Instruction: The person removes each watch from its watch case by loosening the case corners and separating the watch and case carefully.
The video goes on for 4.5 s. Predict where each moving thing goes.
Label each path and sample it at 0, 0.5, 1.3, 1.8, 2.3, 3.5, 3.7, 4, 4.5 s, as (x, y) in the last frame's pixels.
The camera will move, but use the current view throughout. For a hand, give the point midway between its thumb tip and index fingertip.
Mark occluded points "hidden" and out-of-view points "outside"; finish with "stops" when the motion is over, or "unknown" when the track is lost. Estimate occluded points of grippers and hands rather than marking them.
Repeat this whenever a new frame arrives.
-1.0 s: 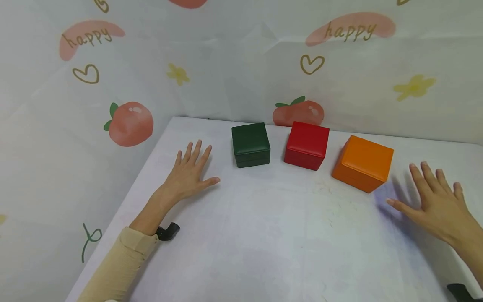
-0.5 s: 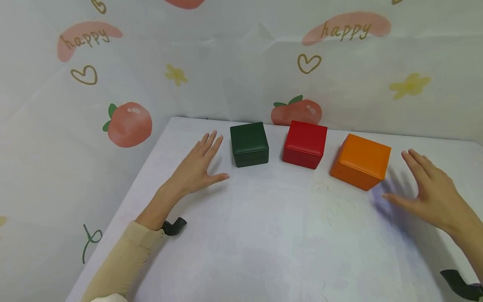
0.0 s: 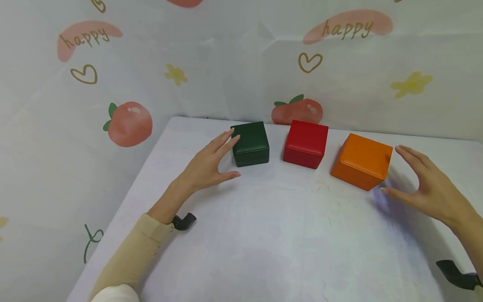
left hand: (236, 157) (248, 157) (265, 157) (283, 162) (295, 166) (329, 180) (333, 177) (336, 175) (338, 169)
right hand: (393, 172) (390, 166) (378, 162) (373, 164) stops

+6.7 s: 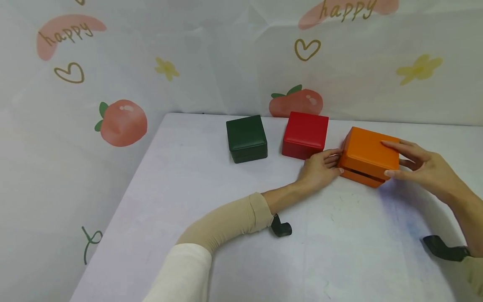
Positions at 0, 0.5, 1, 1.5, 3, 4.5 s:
orange hinged watch box: (369, 156) (370, 156) (370, 155) (371, 154) (372, 152) (374, 147)
right hand: (387, 156) (388, 153) (391, 152) (394, 144) (404, 131) (400, 124)

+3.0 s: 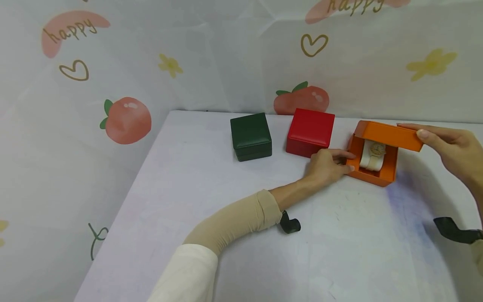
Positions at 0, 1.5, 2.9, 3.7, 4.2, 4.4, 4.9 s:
orange hinged watch box: (380, 151) (383, 145) (383, 140) stops
left hand: (354, 164) (355, 164) (357, 165) (368, 155) stops
right hand: (414, 129) (410, 123) (424, 113) (419, 136) (406, 146) (401, 148) (391, 152)

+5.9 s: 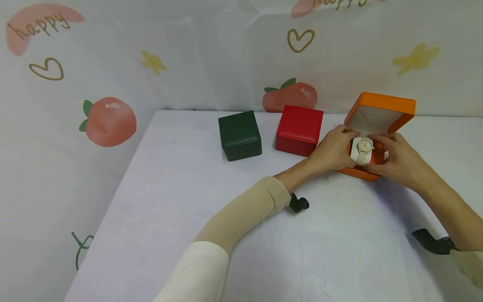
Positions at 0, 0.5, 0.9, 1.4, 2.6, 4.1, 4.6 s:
cream-strapped wristwatch: (364, 148) (365, 148) (366, 149) (371, 149) (371, 149) (321, 169) (303, 175)
white watch cushion: (361, 152) (362, 151) (364, 152) (368, 153) (367, 153) (317, 172) (300, 178)
left hand: (359, 149) (360, 149) (362, 151) (365, 151) (363, 150) (310, 170) (294, 178)
right hand: (367, 153) (369, 154) (370, 155) (375, 154) (377, 155) (326, 175) (308, 179)

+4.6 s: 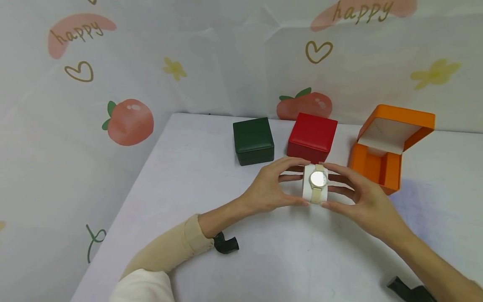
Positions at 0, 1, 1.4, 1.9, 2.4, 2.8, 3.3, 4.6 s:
right hand: (322, 185) (308, 182) (310, 182) (309, 185) stops

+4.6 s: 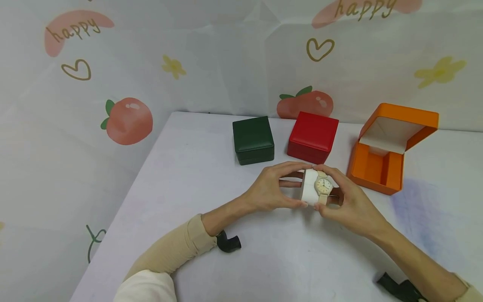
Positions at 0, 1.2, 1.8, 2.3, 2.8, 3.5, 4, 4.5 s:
right hand: (312, 187) (316, 188) (319, 186) (321, 184) (325, 182) stops

